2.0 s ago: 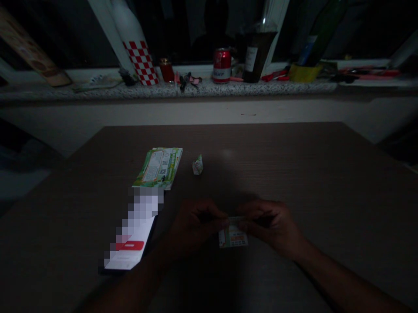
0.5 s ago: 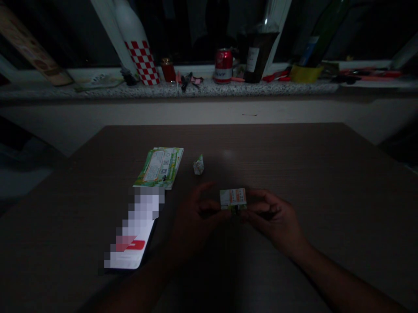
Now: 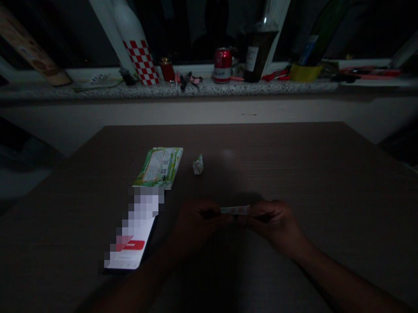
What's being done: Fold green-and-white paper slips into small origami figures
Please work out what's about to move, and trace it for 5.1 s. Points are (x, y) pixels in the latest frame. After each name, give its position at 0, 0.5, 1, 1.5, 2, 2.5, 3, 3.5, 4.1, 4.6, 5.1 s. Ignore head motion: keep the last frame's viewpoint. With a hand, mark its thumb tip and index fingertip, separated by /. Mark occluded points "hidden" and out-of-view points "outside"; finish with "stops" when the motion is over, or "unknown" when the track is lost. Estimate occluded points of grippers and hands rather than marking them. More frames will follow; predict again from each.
small green-and-white paper slip: (235, 212) (236, 213) (234, 218) (236, 223) (235, 226) (230, 197) (234, 203) (231, 210) (233, 210) (233, 213) (234, 221)
left hand: (232, 218)/(227, 225) (233, 220)/(228, 222) (233, 217)/(232, 221) (233, 217)/(240, 217) (233, 216)/(239, 217) (229, 215)/(237, 206) (230, 215)/(227, 212) (234, 222)/(227, 226) stops
right hand: (239, 220)/(241, 222) (239, 220)/(243, 227) (239, 218)/(240, 221) (240, 215)/(239, 218) (239, 218)/(238, 223) (241, 214)/(241, 202) (239, 218)/(239, 211) (235, 224)/(232, 220) (237, 224)/(240, 225) (236, 218)/(238, 222) (239, 215)/(238, 216)

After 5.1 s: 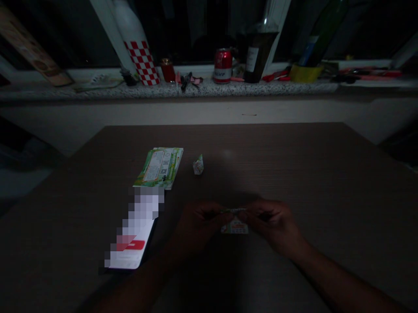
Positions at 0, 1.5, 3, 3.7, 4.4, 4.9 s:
small green-and-white paper slip: (234, 222) (236, 201) (233, 209) (235, 214) (235, 212) (235, 201)
left hand: (232, 216)/(229, 225) (230, 210)/(228, 221) (234, 218)/(229, 222) (233, 217)/(226, 222) (231, 212)/(228, 218) (229, 213)/(228, 206)
right hand: (239, 216)/(238, 216) (241, 210)/(238, 204) (236, 217)/(236, 218) (237, 218)/(237, 221) (239, 214)/(238, 219) (240, 213)/(241, 192)

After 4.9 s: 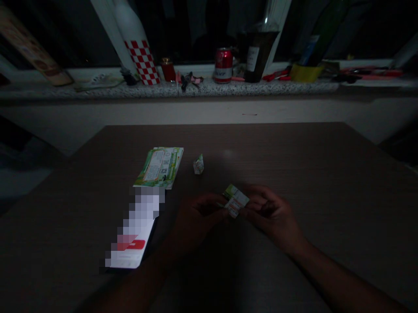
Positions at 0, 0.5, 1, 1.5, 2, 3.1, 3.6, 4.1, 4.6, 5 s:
small green-and-white paper slip: (235, 201) (234, 204) (234, 206) (234, 211) (235, 214) (234, 213) (233, 207) (237, 215) (239, 220) (240, 218)
left hand: (230, 213)/(228, 206) (236, 216)/(234, 213) (235, 217)/(234, 220) (233, 214)/(233, 222) (232, 213)/(235, 215) (230, 211)/(230, 204) (227, 215)/(228, 203) (231, 229)/(232, 215) (235, 236)/(242, 223) (234, 227)/(242, 223)
right hand: (240, 212)/(242, 192) (234, 218)/(239, 221) (234, 220)/(234, 222) (236, 215)/(235, 223) (238, 216)/(233, 219) (239, 212)/(236, 215) (243, 219)/(239, 204) (245, 229)/(242, 213) (247, 237)/(244, 221) (249, 229)/(248, 221)

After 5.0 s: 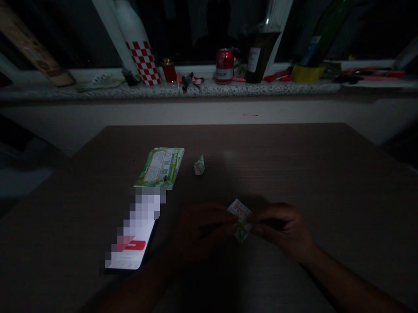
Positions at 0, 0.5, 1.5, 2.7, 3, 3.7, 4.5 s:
small green-and-white paper slip: (240, 220) (241, 215) (243, 217) (245, 225) (247, 228) (243, 221) (244, 214)
left hand: (235, 229)/(243, 225) (229, 216)/(233, 218) (232, 217)/(224, 216) (232, 219)/(234, 225) (233, 221)/(235, 227) (232, 217)/(235, 222) (230, 212)/(233, 214)
right hand: (250, 231)/(248, 223) (252, 216)/(252, 218) (252, 211)/(259, 220) (249, 214)/(247, 221) (248, 217)/(248, 224) (243, 219)/(239, 223) (239, 225)/(240, 230)

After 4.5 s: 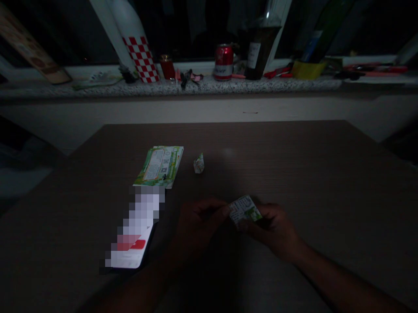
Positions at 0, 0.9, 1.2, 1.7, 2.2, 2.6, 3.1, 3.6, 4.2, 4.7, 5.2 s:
small green-and-white paper slip: (244, 212) (239, 201) (238, 205) (237, 203) (238, 202) (239, 206) (234, 216) (234, 216) (240, 226) (239, 223) (242, 222)
left hand: (230, 210)/(234, 212) (229, 213)/(231, 213) (228, 215)/(229, 203) (226, 214)/(230, 205) (230, 211)/(230, 213) (231, 210)/(224, 219) (233, 212)/(230, 211) (230, 207)/(229, 214) (235, 216)/(233, 222) stops
right hand: (239, 223)/(240, 228) (245, 212)/(250, 216) (245, 211)/(243, 210) (248, 214)/(247, 208) (247, 208)/(251, 213) (247, 208)/(253, 216) (243, 216)/(253, 222) (242, 217)/(248, 229) (252, 215)/(262, 237) (249, 218)/(261, 245) (242, 222)/(257, 249)

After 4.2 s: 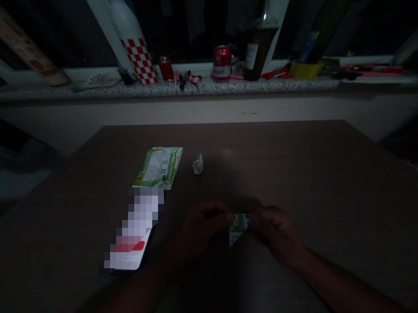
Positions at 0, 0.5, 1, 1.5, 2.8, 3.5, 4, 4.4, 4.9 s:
small green-and-white paper slip: (238, 226) (238, 223) (240, 222) (243, 222) (232, 218) (244, 228) (237, 226) (238, 228) (245, 231)
left hand: (234, 216)/(232, 222) (232, 215)/(230, 220) (235, 213)/(232, 219) (236, 213)/(233, 219) (228, 208)/(225, 214) (234, 216)/(231, 228) (230, 209)/(228, 229) (231, 210)/(225, 233) (240, 212)/(247, 242)
right hand: (250, 215)/(261, 237) (247, 218)/(259, 245) (241, 223)/(255, 249) (237, 227)/(258, 249) (237, 224)/(238, 231) (244, 223)/(236, 218) (242, 223)/(228, 215) (240, 231)/(234, 239) (235, 230)/(239, 244)

